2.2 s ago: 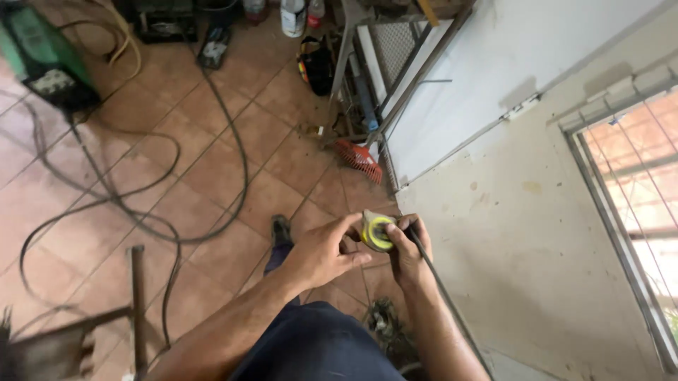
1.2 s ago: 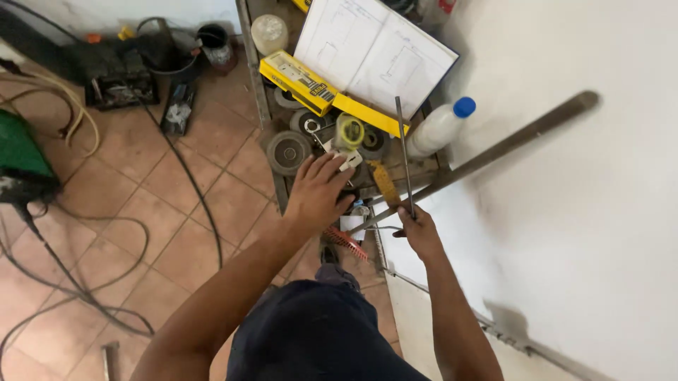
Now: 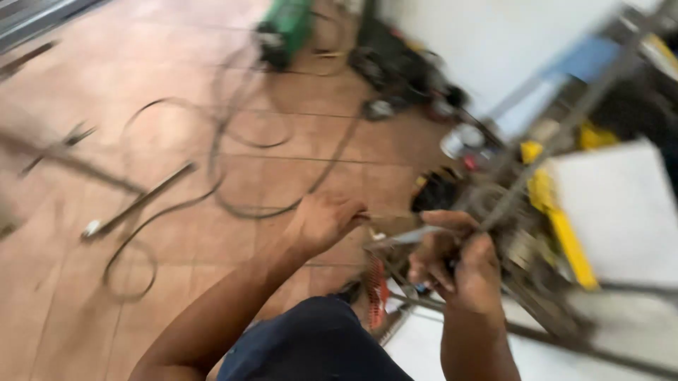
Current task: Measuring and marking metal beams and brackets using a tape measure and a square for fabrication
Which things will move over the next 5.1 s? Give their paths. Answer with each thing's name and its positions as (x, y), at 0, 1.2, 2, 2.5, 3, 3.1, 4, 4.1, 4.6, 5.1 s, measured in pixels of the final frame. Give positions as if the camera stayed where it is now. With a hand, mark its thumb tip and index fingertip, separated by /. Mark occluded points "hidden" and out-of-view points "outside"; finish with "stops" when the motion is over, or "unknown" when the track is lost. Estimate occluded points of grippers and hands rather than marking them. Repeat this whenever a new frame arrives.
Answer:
long pointed metal scriber rod: (551, 148) outside outside outside outside outside outside outside outside outside
try square with yellow blade: (403, 237) outside outside outside outside outside outside outside outside outside
left hand: (365, 219)/(363, 210) outside outside outside outside outside outside outside outside outside
right hand: (486, 239)/(428, 218) outside outside outside outside outside outside/(6, 203) outside/(2, 201) outside/(13, 198) outside/(8, 199)

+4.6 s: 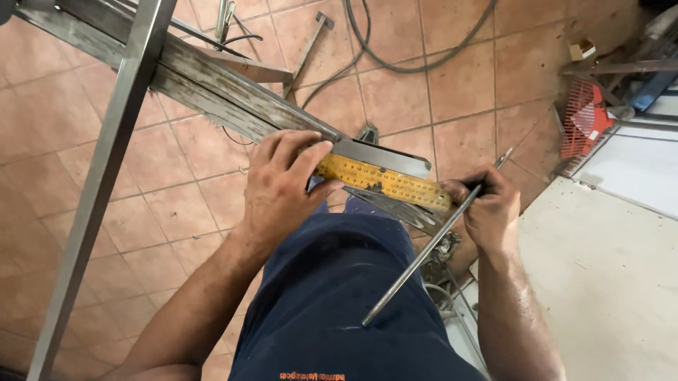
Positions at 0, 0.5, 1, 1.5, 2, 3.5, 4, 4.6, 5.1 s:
long pointed metal scriber rod: (432, 243) (427, 258) (519, 231) (489, 228) (395, 222) (531, 266) stops
try square with yellow blade: (366, 177) (365, 174) (362, 175) (343, 174) (341, 169) (346, 166) stops
grey slotted metal bracket: (383, 160) (383, 160) (383, 160) (383, 160) (368, 153) (375, 159) stops
left hand: (344, 178)/(330, 144) (347, 174)/(336, 158) (385, 207)/(388, 188) (399, 217)/(358, 181) (386, 211)/(346, 168) (397, 210)/(340, 158) (396, 211)/(340, 160) (400, 208)/(343, 157) (399, 213)/(343, 154)
right hand: (441, 181)/(461, 179) (428, 186)/(446, 180) (440, 146)/(427, 143) (406, 163)/(397, 148) (374, 171)/(377, 151) (445, 216)/(436, 215) stops

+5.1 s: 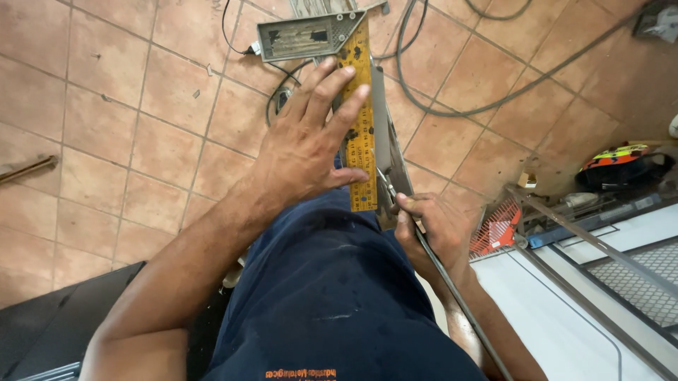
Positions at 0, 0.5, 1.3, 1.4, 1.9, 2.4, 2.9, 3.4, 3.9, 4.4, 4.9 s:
long pointed metal scriber rod: (450, 286) (450, 285) (450, 285) (450, 285) (448, 285) (449, 285) (448, 287) (459, 222) (453, 220) (447, 257) (533, 317)
left hand: (365, 185)/(366, 88) (360, 183)/(381, 100) (371, 184)/(361, 85) stops
right hand: (405, 209)/(402, 204) (404, 209)/(401, 206) (404, 209)/(401, 206) (404, 209)/(400, 206) (406, 210)/(400, 205) (403, 209)/(399, 206) (401, 211)/(397, 203) (403, 118)/(397, 112) (391, 114)/(388, 110) (391, 155)/(390, 145) (426, 230)/(413, 231)

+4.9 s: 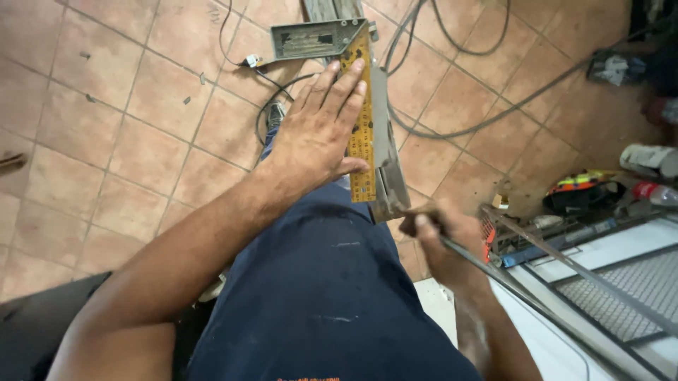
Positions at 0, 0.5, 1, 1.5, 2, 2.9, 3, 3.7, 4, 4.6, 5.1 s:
long pointed metal scriber rod: (519, 291) (459, 203) (455, 245) (468, 249) (450, 213) (477, 257) (452, 227) (444, 204) (448, 216) (487, 279) (365, 263)
left hand: (366, 171)/(363, 82) (363, 172)/(361, 81) (360, 174)/(362, 81) (363, 175)/(362, 82) (363, 167)/(361, 81) (360, 178)/(364, 82) (363, 174)/(364, 82) (358, 150)/(362, 82) (365, 168)/(362, 81) (367, 171)/(364, 79) (356, 129)/(353, 72)
right hand: (422, 216)/(410, 218) (396, 111)/(401, 110) (393, 153)/(400, 153) (410, 206)/(415, 168) (381, 122)/(389, 132) (410, 193)/(423, 185) (411, 139)/(415, 152) (387, 116)/(389, 134) (377, 108)/(392, 131) (456, 210)/(439, 222) (364, 191)/(389, 188)

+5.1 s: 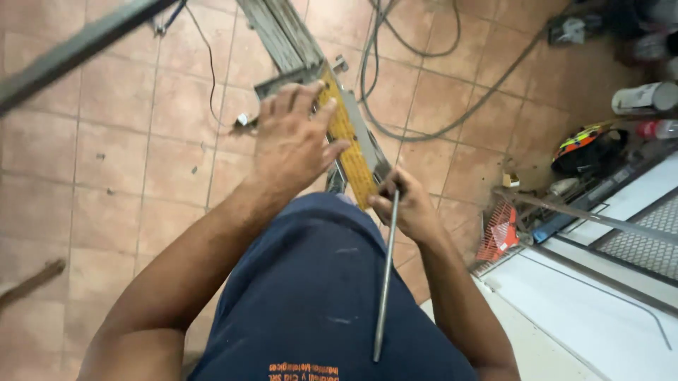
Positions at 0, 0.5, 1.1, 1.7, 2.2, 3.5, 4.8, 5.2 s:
long pointed metal scriber rod: (388, 265) (486, 251) (471, 256) (461, 122) (398, 110) (419, 159) outside outside
try square with yellow blade: (341, 125) (326, 102) (276, 13) (267, 2) (290, 13) stops
grey slotted metal bracket: (362, 135) (362, 135) (362, 135) (362, 135) (340, 140) (362, 166) (374, 158) (374, 158)
left hand: (344, 148)/(329, 104) (259, 96)/(261, 54) (233, 42)/(208, 26) (239, 39)/(234, 39) (247, 87)/(264, 108) (357, 158)/(356, 144) outside outside
right hand: (368, 201)/(389, 192) (444, 134)/(446, 144) (446, 181)/(404, 173) (416, 164)/(401, 173) (365, 175)/(379, 163) (351, 186)/(358, 190) outside outside

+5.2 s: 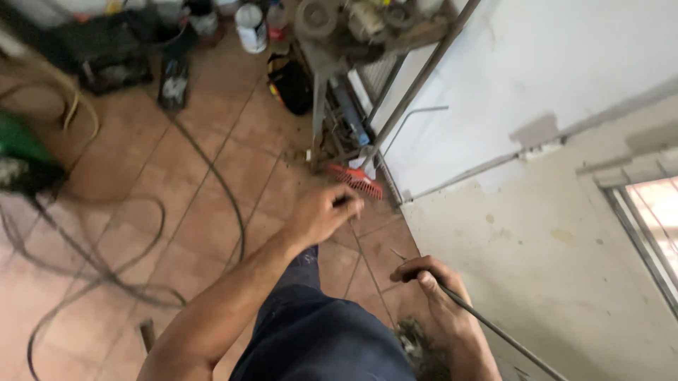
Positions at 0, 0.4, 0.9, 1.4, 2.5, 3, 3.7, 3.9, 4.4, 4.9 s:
yellow tape measure: hidden outside (421, 20) (379, 213) outside outside outside outside outside outside
long pointed metal scriber rod: (487, 326) (470, 99) (497, 73) (442, 177) outside outside outside outside outside outside
left hand: (363, 203)/(363, 201) (384, 6)/outside (414, 11)/(405, 8) (368, 236)/(356, 227) outside outside outside outside outside outside
right hand: (420, 271)/(399, 273) (436, 67)/(416, 87) (442, 56)/(444, 15) (391, 199)/(365, 192) outside outside outside outside outside outside

